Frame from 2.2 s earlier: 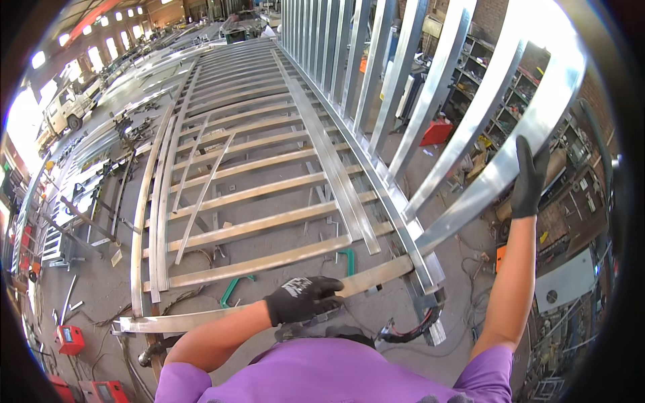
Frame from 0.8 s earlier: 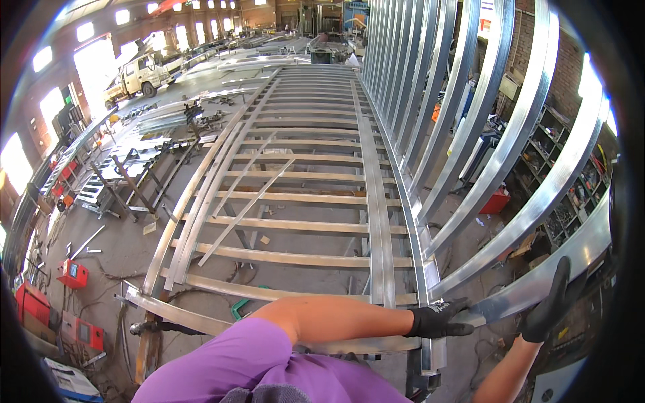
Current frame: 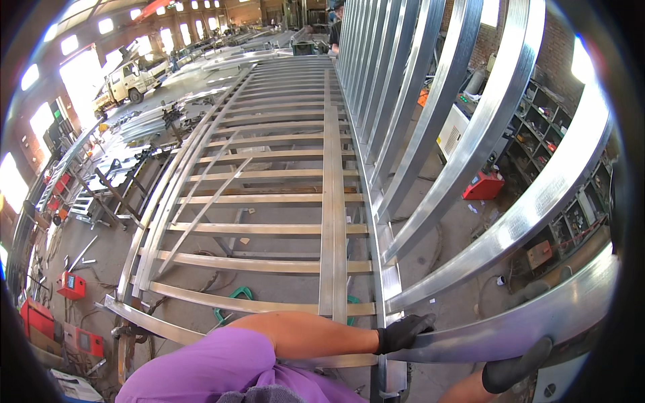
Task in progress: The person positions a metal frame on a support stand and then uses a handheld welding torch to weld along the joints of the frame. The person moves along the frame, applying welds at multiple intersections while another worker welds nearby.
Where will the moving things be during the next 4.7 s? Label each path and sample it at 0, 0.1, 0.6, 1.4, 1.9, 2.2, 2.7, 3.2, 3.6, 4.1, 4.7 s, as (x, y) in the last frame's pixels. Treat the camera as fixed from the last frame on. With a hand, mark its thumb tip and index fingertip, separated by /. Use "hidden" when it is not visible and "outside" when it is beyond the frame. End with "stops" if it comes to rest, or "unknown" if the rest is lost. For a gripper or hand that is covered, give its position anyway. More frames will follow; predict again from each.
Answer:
silver slatted metal frame: (413, 91) (420, 87) (445, 82) (397, 92) (321, 98) (284, 126) (253, 142) (243, 153) (269, 180) (293, 178) (300, 186)
left hand: (431, 322)/(431, 331) (426, 329)/(427, 332) (427, 321)/(431, 312) (312, 273)/(284, 303) (192, 278)/(200, 270) (170, 288)/(184, 275) (157, 292)/(158, 292) (159, 296)/(165, 298) (167, 331)/(168, 303) (167, 330)/(168, 299) (183, 333)/(186, 303)
right hand: (550, 337)/(574, 297) (552, 333)/(571, 297) (567, 298)/(570, 284) (526, 273)/(514, 248) (469, 311)/(450, 277) (451, 330)/(445, 302) (401, 350)/(382, 310) (357, 354)/(340, 316) (344, 355)/(340, 340) (306, 337)/(296, 337) (294, 312)/(316, 315)

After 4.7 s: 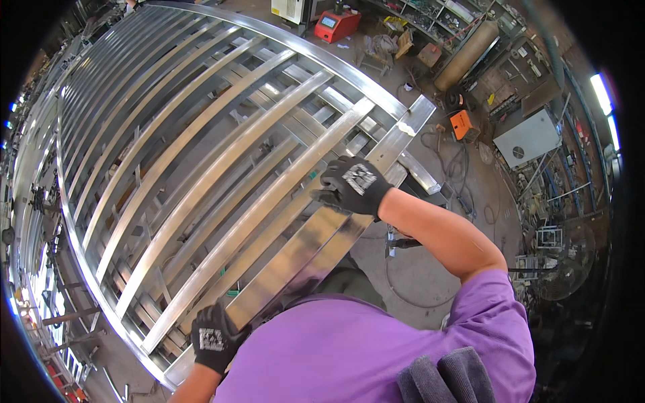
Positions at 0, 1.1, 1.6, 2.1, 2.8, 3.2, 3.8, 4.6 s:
silver slatted metal frame: (197, 116) (137, 248) (154, 223) (125, 229) stops
left hand: (250, 330)/(218, 305) (264, 329)/(239, 320) (357, 370)/(355, 370) (321, 381)/(320, 379) (327, 378)/(326, 376) (295, 400)/(293, 397) (271, 402)/(271, 399) (235, 381)/(218, 370)
right hand: (316, 196)/(330, 184) (308, 187)/(321, 188) (297, 190)/(303, 184) (320, 252)/(315, 229) (350, 280)/(348, 267) (347, 280)/(348, 272) (359, 316)/(361, 309) (360, 334)/(361, 329)

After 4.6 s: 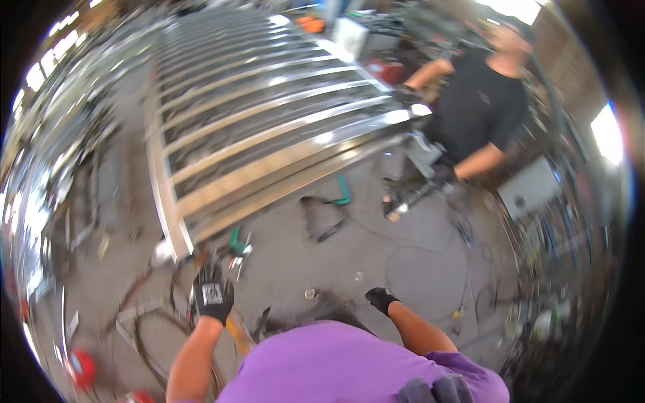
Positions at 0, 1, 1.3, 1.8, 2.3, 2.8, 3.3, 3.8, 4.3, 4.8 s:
handheld welding torch with cable: (222, 260) (249, 258) (283, 266) (324, 266) (332, 271) (322, 286) (244, 324) (197, 243) (175, 260) (170, 302)
left hand: (228, 284)/(217, 263) (239, 266)/(237, 265) (251, 287)/(243, 276) (290, 322)/(285, 311) (318, 360)/(297, 324) (353, 394)/(352, 362) outside (281, 396)/(289, 376) (168, 313)/(171, 307) (147, 314)/(149, 320)
right hand: (364, 300)/(365, 299) (353, 331)/(355, 330) (312, 280)/(307, 287) (332, 246)/(320, 251) (339, 227)/(326, 231) (313, 345)/(297, 326) (240, 381)/(243, 360) (164, 288)/(177, 262) (185, 287)/(198, 263) (182, 330)/(196, 312)

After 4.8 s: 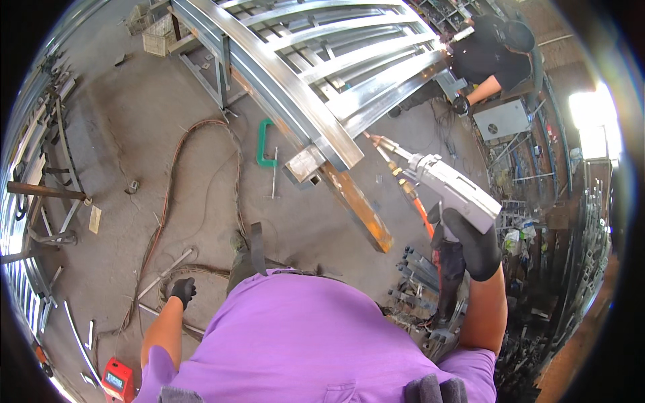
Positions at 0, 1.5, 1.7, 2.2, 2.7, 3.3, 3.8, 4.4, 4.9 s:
handheld welding torch with cable: (451, 191) (387, 276) (386, 276) (384, 276) (386, 279) (422, 297) (453, 280) (453, 215) (408, 136)
left hand: (192, 278)/(195, 284) (197, 275)/(191, 277) (195, 279)/(190, 280) (192, 278)/(187, 279) (194, 279)/(189, 279) (211, 283)/(205, 285) (325, 249)/(322, 245) (402, 156)/(408, 186) (369, 141)/(370, 140)
right hand: (448, 217)/(439, 199) (381, 285)/(387, 267) (380, 285)/(387, 267) (378, 284)/(385, 266) (379, 288)/(390, 270) (415, 305)/(410, 300) (444, 295)/(436, 288) (441, 245)/(435, 229) (408, 158)/(403, 161)

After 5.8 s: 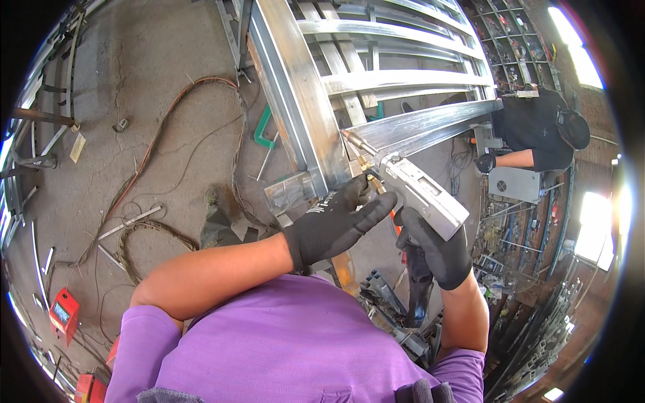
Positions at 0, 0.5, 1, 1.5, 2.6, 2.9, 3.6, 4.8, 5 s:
left hand: (384, 213)/(384, 190) (388, 224)/(376, 188) (388, 226)/(372, 181) (380, 227)/(387, 190) (379, 219)/(387, 186) (373, 227)/(399, 206) (370, 229)/(398, 213) (390, 221)/(367, 188) (374, 225)/(385, 200)
right hand: (405, 216)/(402, 207) (411, 218)/(404, 208) (407, 217)/(403, 210) (410, 223)/(406, 204) (411, 225)/(407, 206) (412, 225)/(406, 207) stops

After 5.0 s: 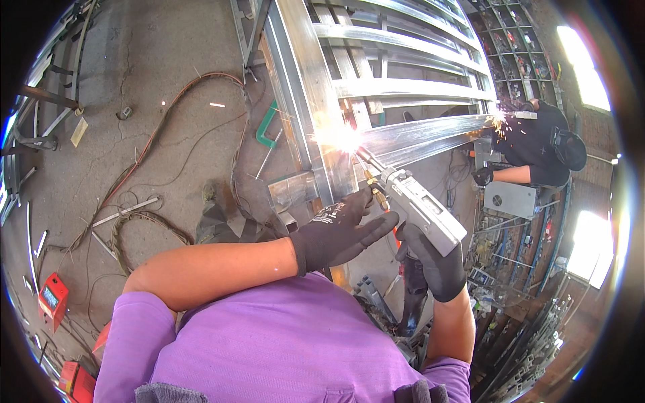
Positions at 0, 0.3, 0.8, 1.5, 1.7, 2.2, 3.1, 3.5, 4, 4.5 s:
handheld welding torch with cable: (423, 210) (423, 210) (424, 211) (423, 212) (422, 212) (423, 215) (423, 213) (430, 219) (427, 231) (425, 231)
left hand: (372, 228)/(385, 204) (367, 231)/(393, 218) (377, 233)/(398, 214) (376, 223)/(393, 204) (384, 236)/(386, 202) (387, 240)/(380, 207) (389, 234)/(376, 214) (369, 235)/(390, 210) (382, 245)/(372, 211) (390, 242)/(373, 217)
right hand: (412, 234)/(408, 213) (412, 235)/(407, 216) (410, 236)/(406, 220) (407, 235)/(404, 223) (407, 235)/(405, 222) (409, 239)/(406, 220) (409, 237)/(408, 214) (412, 242)/(406, 233) (410, 253)/(405, 249) (408, 253)/(404, 250)

